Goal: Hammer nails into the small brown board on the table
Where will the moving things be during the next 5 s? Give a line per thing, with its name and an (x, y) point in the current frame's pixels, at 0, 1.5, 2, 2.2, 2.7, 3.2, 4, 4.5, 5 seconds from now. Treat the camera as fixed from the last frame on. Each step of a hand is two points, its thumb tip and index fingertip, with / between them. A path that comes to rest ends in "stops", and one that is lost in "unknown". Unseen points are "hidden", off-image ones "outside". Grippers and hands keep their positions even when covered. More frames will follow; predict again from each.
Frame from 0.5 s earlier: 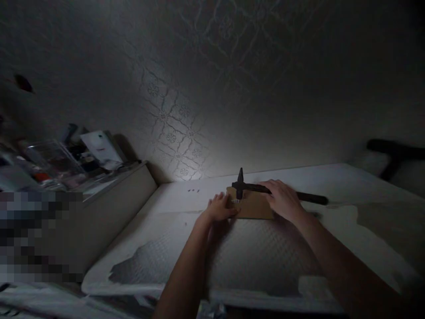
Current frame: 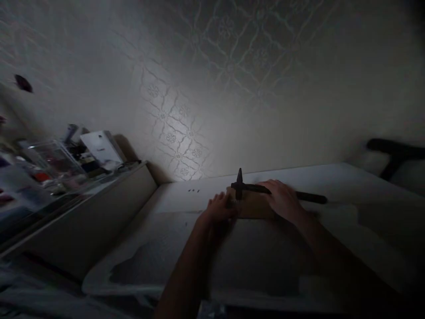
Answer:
dark long-handled hammer: (272, 191) (279, 195) (287, 199) stops
small metal nail: (199, 191) (199, 191) (199, 191) (199, 191) hidden hidden (241, 195) stops
left hand: (240, 211)/(230, 194) (240, 210)/(230, 194) (241, 211)/(232, 197) (235, 198)/(225, 192) (212, 193)/(203, 190) (205, 195)/(206, 195) (245, 199)/(246, 194) (241, 194)/(246, 193) (240, 195)/(242, 196)
right hand: (265, 193)/(256, 186) (267, 192)/(261, 186) (269, 196)/(267, 192) (269, 195)/(267, 191) (255, 198)/(251, 197) (255, 200)/(250, 199) (250, 197)/(245, 199) stops

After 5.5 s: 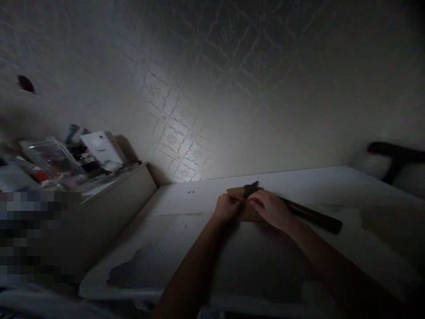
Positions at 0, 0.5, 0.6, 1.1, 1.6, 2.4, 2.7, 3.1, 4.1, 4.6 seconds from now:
dark long-handled hammer: (287, 204) (287, 204) (287, 204) (286, 204) (278, 193) stops
left hand: (241, 201)/(244, 201) (242, 203)/(244, 203) (242, 203)/(244, 203) (240, 206)/(243, 202) (241, 207)/(240, 195) (240, 205)/(238, 193) (241, 206)/(238, 194) (240, 206)/(239, 194) (233, 189)/(239, 193) (231, 187)/(238, 194)
right hand: (252, 201)/(248, 202) (255, 198)/(251, 199) (261, 196)/(257, 194) (268, 198)/(269, 196) (268, 194)/(263, 188) stops

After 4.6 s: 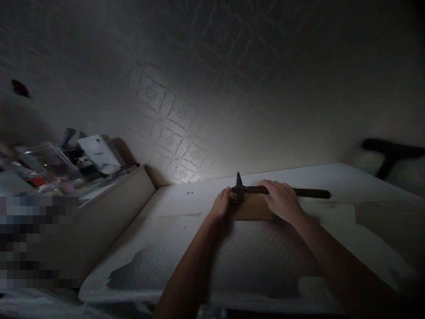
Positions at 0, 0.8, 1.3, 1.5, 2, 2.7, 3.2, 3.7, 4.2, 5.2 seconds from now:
dark long-handled hammer: (274, 191) (274, 191) (274, 191) (274, 190) (274, 191) (275, 193) (275, 193) (287, 197) (289, 201) (288, 202)
left hand: (229, 187)/(236, 193) (229, 186)/(240, 193) (229, 186)/(239, 193) (229, 186)/(239, 193) (229, 186)/(239, 194) (229, 186)/(239, 194) (230, 186)/(239, 192) (229, 186)/(238, 191) (225, 189)/(228, 193) (191, 196)/(191, 194)
right hand: (265, 193)/(258, 188) (264, 193)/(258, 187) (265, 193)/(259, 187) (265, 193)/(259, 187) (264, 194)/(258, 187) (264, 194)/(259, 188) (264, 194)/(259, 188) (268, 194)/(268, 192) (269, 195)/(271, 195) (249, 201)/(245, 199)

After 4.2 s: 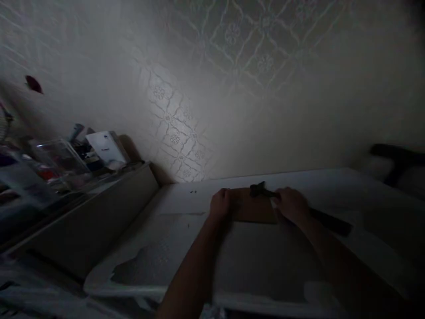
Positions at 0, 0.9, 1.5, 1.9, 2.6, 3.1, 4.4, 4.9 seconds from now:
small metal nail: (191, 192) hidden hidden hidden (249, 192) (242, 195) (247, 199) (247, 199)
left hand: (229, 190)/(232, 193) (194, 195)/(194, 193) (196, 194)/(197, 196) (202, 193)/(204, 193) (241, 192)/(242, 192) (247, 198)/(249, 198) (244, 201)/(245, 203) (244, 201)/(245, 203)
right hand: (274, 197)/(276, 198) (253, 203)/(249, 200) (253, 203)/(249, 201) (253, 202)/(248, 201) (255, 198)/(248, 192) (253, 198)/(251, 200) (256, 200)/(251, 201) (256, 200)/(252, 201)

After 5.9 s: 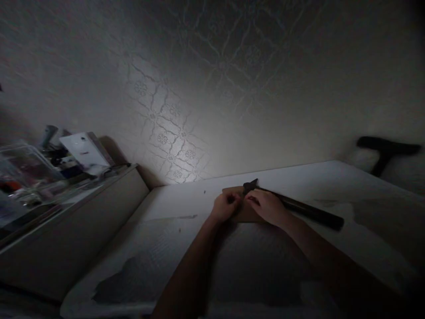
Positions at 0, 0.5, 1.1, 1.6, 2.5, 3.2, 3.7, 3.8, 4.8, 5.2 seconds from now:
dark long-handled hammer: (287, 201) (287, 201) (287, 201) (287, 201) (287, 201) (287, 201) (287, 200) (287, 201) (273, 190) (273, 191)
right hand: (249, 200)/(245, 201) (249, 200)/(245, 202) (249, 201)/(245, 202) (249, 201)/(245, 202) (249, 201)/(245, 203) (249, 201)/(245, 203) (264, 193)/(266, 189) (265, 195)/(266, 191) (263, 192)/(256, 186) (263, 193)/(255, 187)

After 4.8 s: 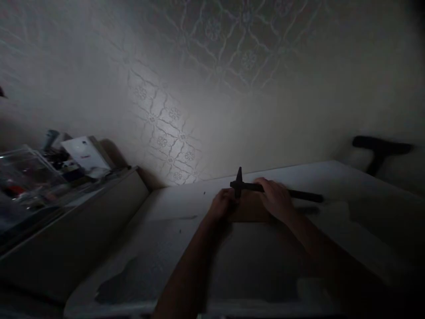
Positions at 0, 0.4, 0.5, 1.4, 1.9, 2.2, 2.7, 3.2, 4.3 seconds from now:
dark long-handled hammer: (270, 190) (271, 191) (270, 191) (273, 193) (275, 193) stops
left hand: (229, 197)/(234, 194) (230, 198)/(233, 194) (229, 197)/(233, 194) (243, 223)/(226, 195) unknown

